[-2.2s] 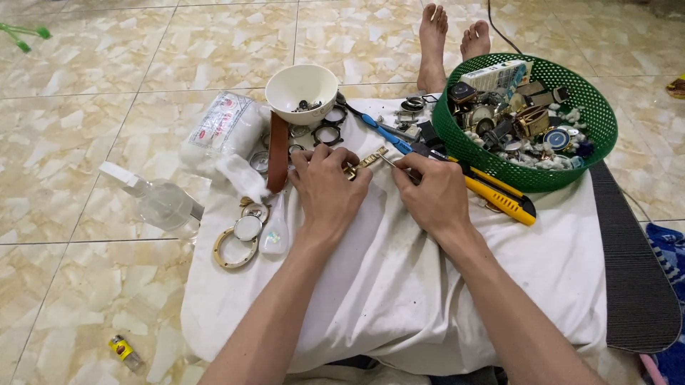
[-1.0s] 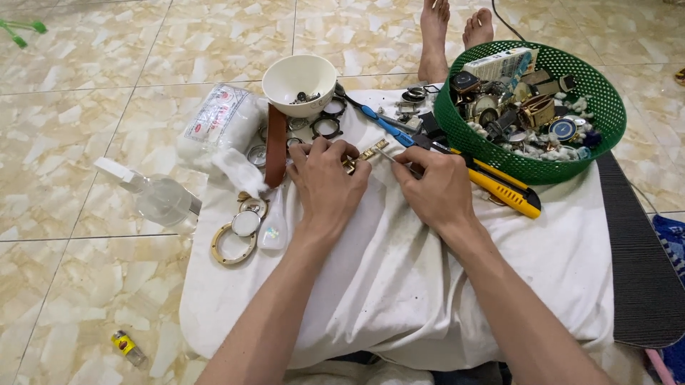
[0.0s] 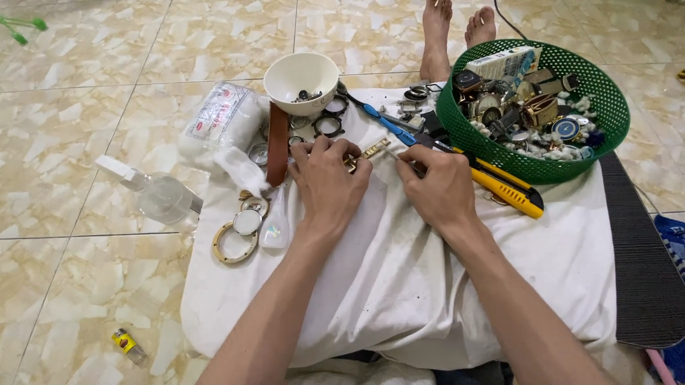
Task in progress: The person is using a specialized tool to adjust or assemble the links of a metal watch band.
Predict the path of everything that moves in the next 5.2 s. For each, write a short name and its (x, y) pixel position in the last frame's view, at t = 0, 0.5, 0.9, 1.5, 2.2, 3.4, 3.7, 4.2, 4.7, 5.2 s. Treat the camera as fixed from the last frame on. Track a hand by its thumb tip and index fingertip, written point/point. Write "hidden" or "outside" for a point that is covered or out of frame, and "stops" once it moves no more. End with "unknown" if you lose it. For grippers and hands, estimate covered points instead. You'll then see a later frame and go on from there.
left hand: (360, 166)/(357, 157) (362, 162)/(364, 153) (362, 163)/(367, 156) (363, 161)/(361, 159) (358, 158)/(364, 151) (365, 153)/(361, 153) stops

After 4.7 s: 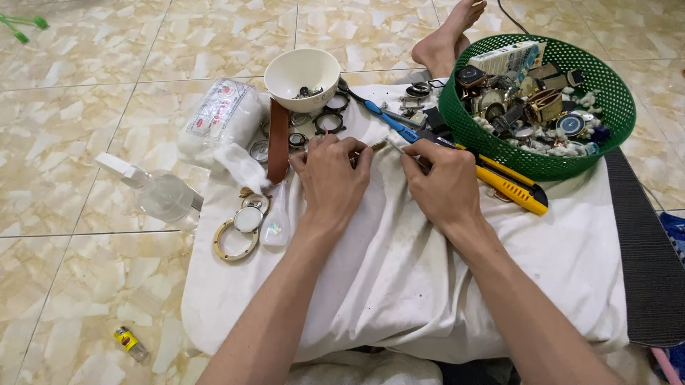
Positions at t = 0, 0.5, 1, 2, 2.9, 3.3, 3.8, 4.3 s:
thin metal tweezers: (406, 153) (402, 155) (402, 152) (401, 156) (399, 154) (390, 161) (399, 157) (393, 159)
right hand: (405, 158)/(397, 154) (404, 156)/(398, 152) (408, 156)/(400, 150) (403, 158)/(396, 154) (401, 155)/(395, 154) (390, 162)/(385, 162) (401, 158)/(393, 156) (395, 160)/(390, 161)

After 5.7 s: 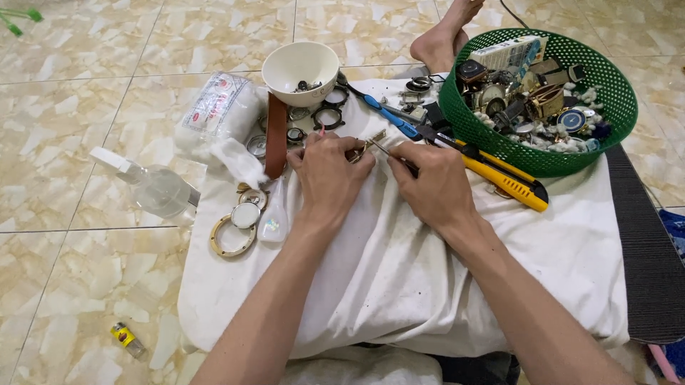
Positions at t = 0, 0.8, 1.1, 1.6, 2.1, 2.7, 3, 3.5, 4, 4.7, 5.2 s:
gold metal link watch band: (364, 148) (364, 149) (365, 149) (365, 149) (365, 142) (370, 145) (373, 137) (360, 135) (361, 127) (372, 140) (374, 142)
thin metal tweezers: (391, 155) (395, 153) (397, 152) (402, 149) (406, 147) (404, 148) (408, 142) (414, 141) (401, 152) (398, 152) (396, 156)
left hand: (371, 151)/(365, 148) (371, 153)/(367, 150) (370, 152)/(367, 150) (371, 151)/(369, 148) (378, 135)/(375, 137) (382, 147)/(375, 141) (373, 134)/(369, 150) (390, 136)/(383, 132) (367, 155)/(360, 134) (369, 151)/(366, 129) (365, 149)/(360, 128)
right hand: (392, 158)/(386, 156) (397, 155)/(391, 153) (399, 154)/(394, 152) (404, 153)/(399, 150) (408, 151)/(402, 143) (407, 153)/(402, 146) (407, 148)/(405, 143) (413, 142)/(408, 133) (403, 155)/(397, 147) (402, 153)/(393, 146) (396, 158)/(388, 154)

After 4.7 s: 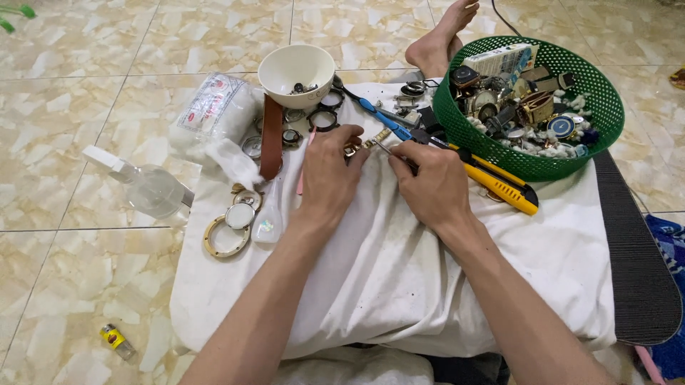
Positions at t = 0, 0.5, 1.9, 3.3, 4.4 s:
left hand: (365, 154)/(362, 132) (361, 152)/(356, 131) (362, 157)/(353, 138) (363, 153)/(359, 152) (365, 144)/(361, 145)

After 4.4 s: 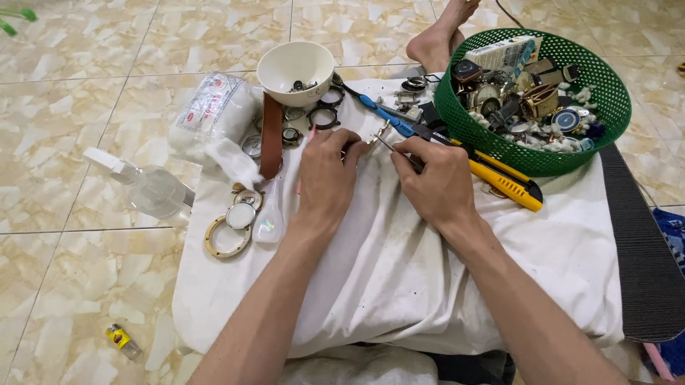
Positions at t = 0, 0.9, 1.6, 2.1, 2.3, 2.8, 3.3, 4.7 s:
left hand: (364, 142)/(360, 142) (365, 139)/(363, 141) (382, 145)/(371, 125) (366, 142)/(354, 121) (368, 146)/(357, 122) (368, 153)/(372, 121) (363, 157)/(374, 121) (356, 128)/(373, 120)

